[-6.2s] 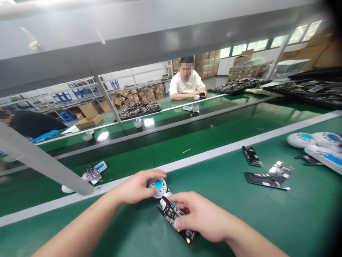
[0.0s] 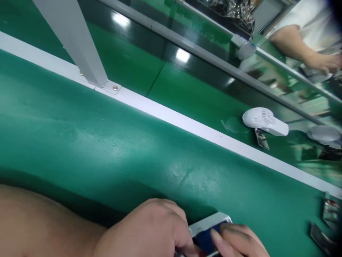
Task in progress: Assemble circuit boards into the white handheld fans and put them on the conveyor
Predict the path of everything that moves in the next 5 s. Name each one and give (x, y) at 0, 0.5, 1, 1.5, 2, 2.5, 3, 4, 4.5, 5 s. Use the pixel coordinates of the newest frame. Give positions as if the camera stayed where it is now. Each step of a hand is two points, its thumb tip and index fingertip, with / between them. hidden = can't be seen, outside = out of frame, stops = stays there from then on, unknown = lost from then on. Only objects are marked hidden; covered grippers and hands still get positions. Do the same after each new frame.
white handheld fan with circuit board: (265, 122) (265, 122) (273, 111) (287, 200) (274, 210) outside outside outside hidden hidden
white handheld fan with circuit board: (325, 135) (325, 135) (325, 135) (325, 135) (325, 135) (325, 135) (325, 135) (325, 135) (266, 88) (237, 138)
left hand: outside (191, 114)/(174, 114) (271, 116)/(273, 100) outside/(281, 143) (233, 197)/(214, 179) (254, 195)/(249, 183) (246, 197)/(263, 200) (238, 164)/(232, 155) (268, 69)/(255, 64) (264, 126)/(261, 116)

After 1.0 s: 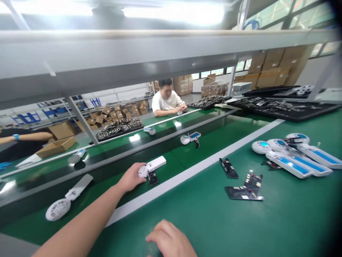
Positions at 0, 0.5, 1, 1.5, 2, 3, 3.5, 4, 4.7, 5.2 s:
white handheld fan with circuit board: (151, 167) (157, 219) (164, 228) (158, 240) (159, 237) (156, 231) (62, 212) stops
white handheld fan with circuit board: (190, 138) (190, 138) (190, 138) (190, 138) (190, 138) (190, 138) (148, 156) (155, 190) (156, 251) (157, 251)
left hand: (148, 173)/(146, 165) (153, 177)/(148, 189) (151, 246)/(145, 243) (152, 231)/(155, 223) (151, 238)/(157, 229) (137, 222)/(138, 217) (136, 157)/(133, 157) (148, 180)/(148, 174) (130, 244)/(140, 228) (143, 244)/(144, 232)
right hand: (153, 255)/(146, 238) (162, 207)/(161, 203) (167, 207)/(161, 210) (161, 227)/(158, 238) (163, 233)/(165, 243) (160, 226)/(157, 226) (162, 217)/(158, 214) (180, 191)/(173, 194) (161, 230)/(154, 233) (161, 232)/(155, 236)

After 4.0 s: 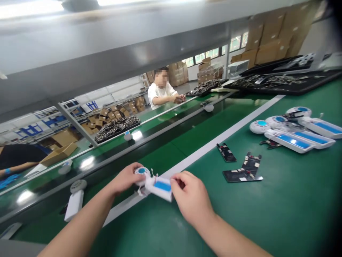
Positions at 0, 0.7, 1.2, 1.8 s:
white handheld fan with circuit board: (154, 183) (146, 241) (144, 241) (144, 240)
left hand: (145, 175)/(145, 170) (131, 237)/(140, 222) (142, 236)/(142, 225) (148, 232)/(156, 225)
right hand: (174, 182)/(169, 186) (159, 221)/(152, 225) (159, 223)/(154, 228) (157, 230)/(159, 235)

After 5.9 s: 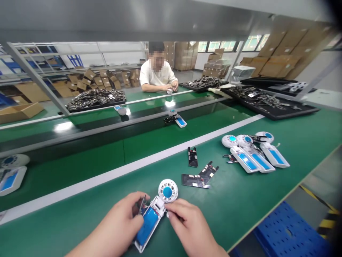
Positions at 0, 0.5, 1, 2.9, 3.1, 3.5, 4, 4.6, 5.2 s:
white handheld fan with circuit board: (156, 214) (155, 214) (157, 218) (43, 167) stops
white handheld fan with circuit board: (178, 119) (178, 119) (178, 119) (148, 129) (163, 157) (171, 210) (171, 208) (179, 207) (180, 212)
left hand: (138, 217)/(151, 199) (147, 210)/(152, 193) (150, 218)/(156, 206) (148, 127)/(145, 126) (154, 152)/(152, 152) (157, 208)/(153, 205) (159, 196)/(160, 192) (158, 195)/(160, 181) (157, 202)/(167, 194)
right hand: (172, 212)/(162, 210) (160, 209)/(154, 215) (160, 213)/(159, 221) unknown

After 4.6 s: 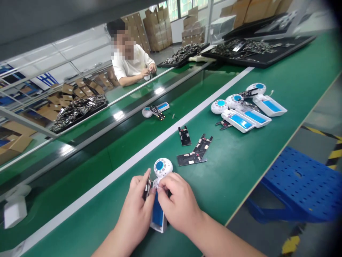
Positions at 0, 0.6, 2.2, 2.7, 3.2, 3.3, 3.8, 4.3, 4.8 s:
white handheld fan with circuit board: (160, 195) (164, 199) (91, 165) (20, 198) stops
white handheld fan with circuit board: (156, 110) (156, 110) (156, 110) (93, 141) (82, 166) (89, 195) (147, 213) (147, 203) (156, 206)
left hand: (152, 186)/(152, 171) (152, 193)/(160, 182) (91, 161)/(85, 157) (118, 135)/(114, 136) (119, 151)/(121, 149) (130, 166)/(130, 162) (151, 195)/(153, 190) (148, 192)/(151, 182) (152, 195)/(158, 186)

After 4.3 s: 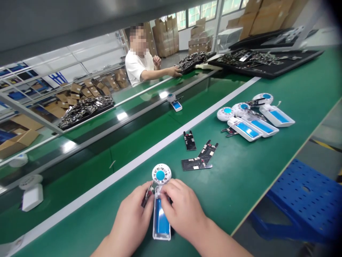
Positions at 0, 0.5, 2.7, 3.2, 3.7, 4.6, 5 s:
white handheld fan with circuit board: (161, 202) (164, 208) (43, 168) stops
white handheld fan with circuit board: (175, 102) (175, 102) (142, 122) (136, 140) (149, 165) (144, 162) (146, 163)
bunch of white handheld fans: (246, 122) (246, 122) (250, 125) (197, 166) (139, 211) stops
left hand: (151, 195)/(155, 184) (155, 198)/(162, 189) (143, 120)/(140, 120) (137, 140)/(135, 139) (143, 178)/(148, 158) (134, 158)/(141, 151) (139, 160)/(142, 154)
right hand: (165, 193)/(162, 199) (166, 194)/(164, 201) (246, 129)/(253, 120) unknown

